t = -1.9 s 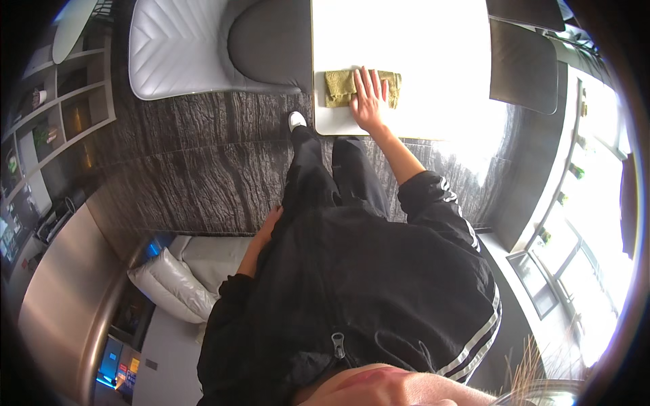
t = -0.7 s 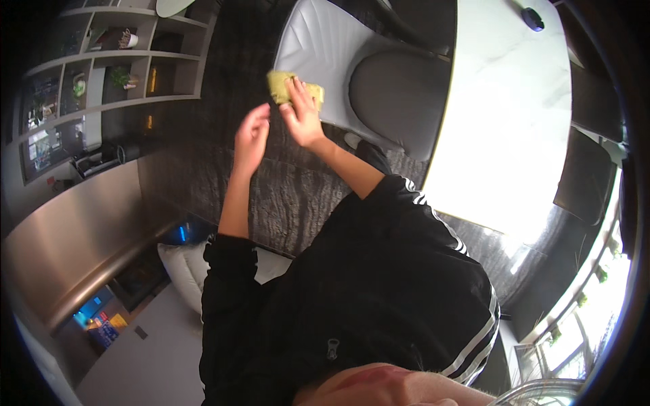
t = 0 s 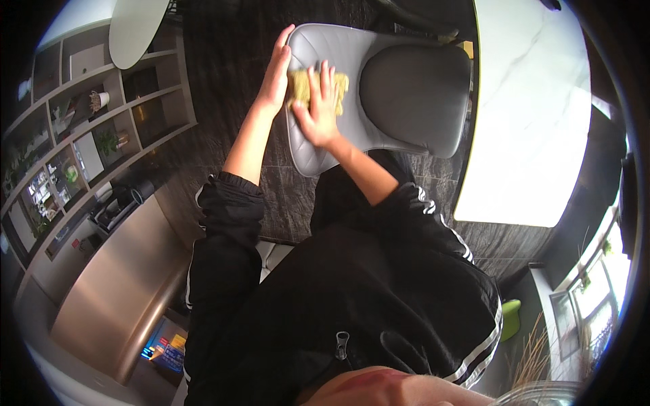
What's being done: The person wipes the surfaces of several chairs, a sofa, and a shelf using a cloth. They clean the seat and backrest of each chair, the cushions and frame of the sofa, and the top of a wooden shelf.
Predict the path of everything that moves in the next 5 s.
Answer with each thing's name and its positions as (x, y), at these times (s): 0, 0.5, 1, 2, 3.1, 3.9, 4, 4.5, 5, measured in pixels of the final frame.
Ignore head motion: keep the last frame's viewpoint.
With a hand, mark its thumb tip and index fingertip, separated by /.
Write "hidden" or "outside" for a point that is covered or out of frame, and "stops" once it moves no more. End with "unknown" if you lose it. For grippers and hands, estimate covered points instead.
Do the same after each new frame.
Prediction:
olive green cloth: (317, 89) (346, 38) (334, 142) (323, 81) (377, 65) (334, 71) (347, 63) (354, 103) (336, 113)
left hand: (286, 48)/(292, 28) (300, 54)/(294, 27) (304, 52)/(292, 26) (297, 57)/(286, 26) stops
right hand: (291, 105)/(307, 69) (334, 35)/(336, 26) (329, 167)/(329, 142) (327, 88)/(337, 75) (378, 63)/(382, 57) (332, 85)/(338, 61) (344, 75)/(353, 56) (357, 107)/(354, 100) (337, 126)/(340, 107)

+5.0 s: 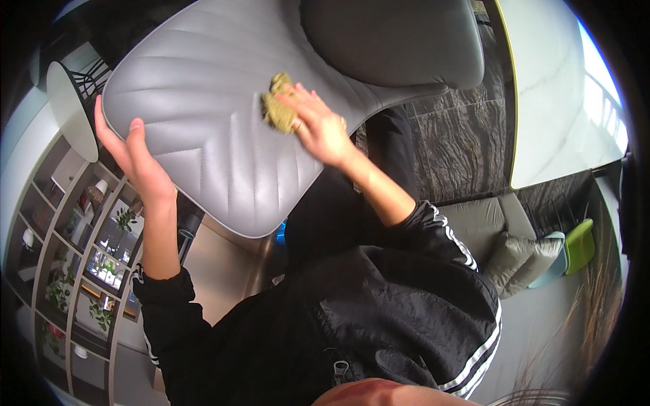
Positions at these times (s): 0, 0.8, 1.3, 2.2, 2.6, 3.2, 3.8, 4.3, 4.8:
olive green cloth: (281, 106) (243, 194) (297, 118) (135, 132) (191, 172) (212, 37) (299, 75) (321, 67) (425, 1)
left hand: (135, 118)/(105, 94) (145, 108)/(102, 95) (147, 107)/(106, 95) (101, 149)/(115, 101) (97, 154)/(116, 85) (154, 108)/(103, 99) (189, 166)/(169, 148) (165, 174)/(132, 172) (404, 18)/outside
right hand: (293, 121)/(280, 95) (247, 214)/(218, 200) (311, 134)/(297, 114) (159, 138)/(121, 129) (206, 186)/(182, 174) (229, 43)/(210, 21) (302, 84)/(308, 67) (330, 78)/(325, 49) (408, 26)/(419, 3)

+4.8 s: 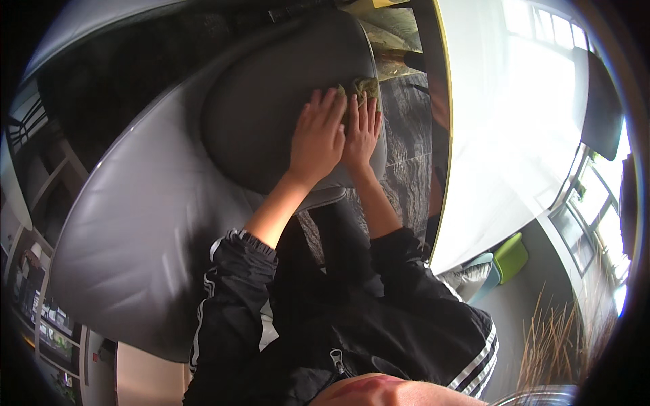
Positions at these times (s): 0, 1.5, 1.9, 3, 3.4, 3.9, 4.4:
olive green cloth: (361, 93) (336, 81) (329, 105) (265, 152) (295, 161) (278, 119) (354, 210)
left hand: (337, 124)/(341, 96) (311, 82)/(290, 57) (330, 139)/(304, 117) (310, 188)/(302, 175) (314, 214)/(311, 191) (310, 222)/(308, 197) (176, 261)/(172, 249)
right hand: (338, 122)/(354, 96) (292, 75)/(290, 50) (310, 135)/(307, 111) (259, 175)/(238, 169) (296, 178)/(273, 179) (275, 138)/(255, 127) (357, 216)/(356, 200)

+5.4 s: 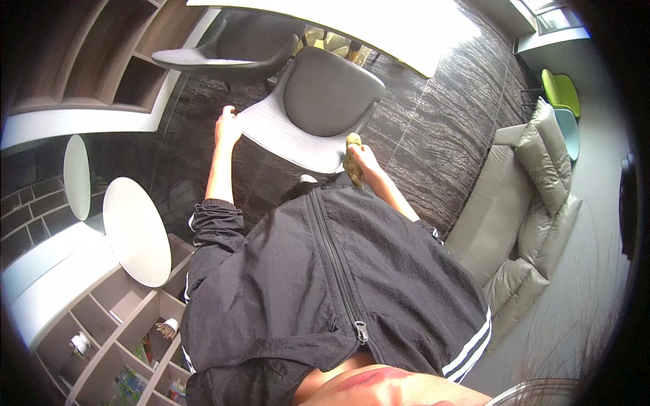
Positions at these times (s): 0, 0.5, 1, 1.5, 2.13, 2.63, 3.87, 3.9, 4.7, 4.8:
olive green cloth: (352, 157) (366, 159) (358, 170) (359, 153) (383, 122) (385, 110) (204, 82) (202, 83) (164, 128) (155, 123)
gray padded dining chair: (310, 117) (317, 121) (313, 121) (311, 104) (330, 84) (330, 86) (349, 80) stops
gray padded dining chair: (234, 51) (234, 51) (234, 51) (234, 51) (234, 51) (234, 51) (215, 55) (214, 57) (182, 92) (180, 92)
left hand: (239, 114)/(233, 109) (270, 120)/(267, 127) (260, 121)/(268, 118) (251, 87)/(262, 94) (279, 67)/(292, 62) (289, 69)/(291, 76) (183, 78)/(179, 77) (183, 80)/(179, 79) (128, 112)/(138, 108) (127, 111)/(140, 103)
right hand: (348, 148)/(350, 148) (345, 157)/(361, 163) (344, 161)/(339, 164) (343, 150)/(343, 154) (369, 119)/(365, 121) (374, 107)/(372, 112) (204, 89)/(196, 77) (203, 91)/(195, 79) (164, 140)/(154, 132) (154, 136)/(142, 128)

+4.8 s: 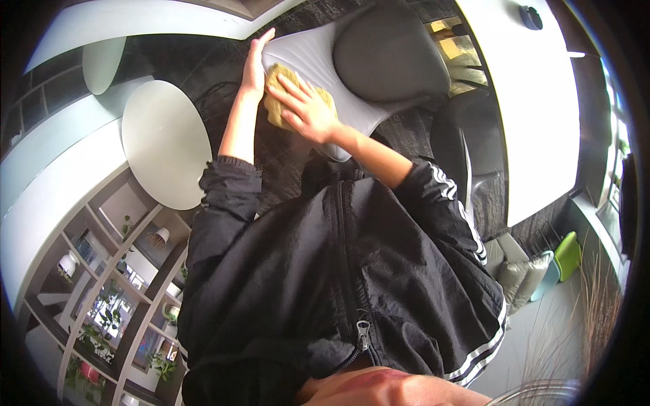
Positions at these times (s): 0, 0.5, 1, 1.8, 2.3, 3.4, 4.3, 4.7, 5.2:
olive green cloth: (295, 98) (307, 122) (298, 73) (333, 67) (313, 93) (371, 106) (408, 17) (438, 76) (426, 50)
gray padded dining chair: (347, 75) (341, 89) stops
left hand: (253, 40)/(273, 31) (277, 41)/(283, 39) (276, 28)/(274, 34) (269, 33)/(276, 33) (264, 35)/(269, 39) (276, 40)/(272, 35) (392, 17)/(393, 2) (430, 87)/(439, 75) (413, 54)/(418, 42)
right hand: (284, 116)/(271, 90) (313, 132)/(308, 108) (294, 70)/(294, 45) (331, 62)/(331, 54) (309, 107)/(307, 76) (385, 107)/(377, 98) (388, 22)/(390, 9) (415, 76)/(428, 71) (400, 51)/(409, 42)

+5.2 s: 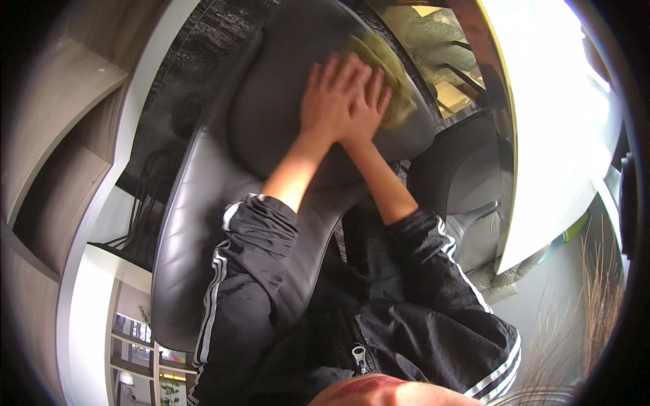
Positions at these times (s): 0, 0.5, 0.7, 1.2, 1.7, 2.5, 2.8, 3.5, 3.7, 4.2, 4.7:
olive green cloth: (384, 79) (307, 111) (359, 138) (270, 103) (283, 155) (323, 229) (318, 258) (321, 261) (333, 259) (398, 229) (365, 270)
gray padded dining chair: (266, 173) (266, 173) (266, 173) (266, 173) (266, 173) (269, 211) (265, 210) (275, 192) (288, 179) (363, 132) (365, 117)
left hand: (359, 98)/(366, 67) (325, 147)/(299, 128) (384, 171)/(354, 156) (270, 120)/(237, 120) (294, 167)/(280, 175) (191, 222)/(179, 186) (188, 223)/(168, 189) (184, 208)/(171, 177) (188, 196)/(174, 163) (256, 110)/(235, 74) (200, 132)/(224, 133)
right hand: (336, 94)/(349, 69) (316, 161)/(292, 142) (371, 182)/(351, 164) (268, 134)/(243, 124) (299, 189)/(280, 184) (332, 235)/(335, 232) (299, 267)/(327, 257) (297, 263)/(306, 249) (310, 261)/(315, 246) (374, 223)/(381, 219) (378, 283)/(374, 264)

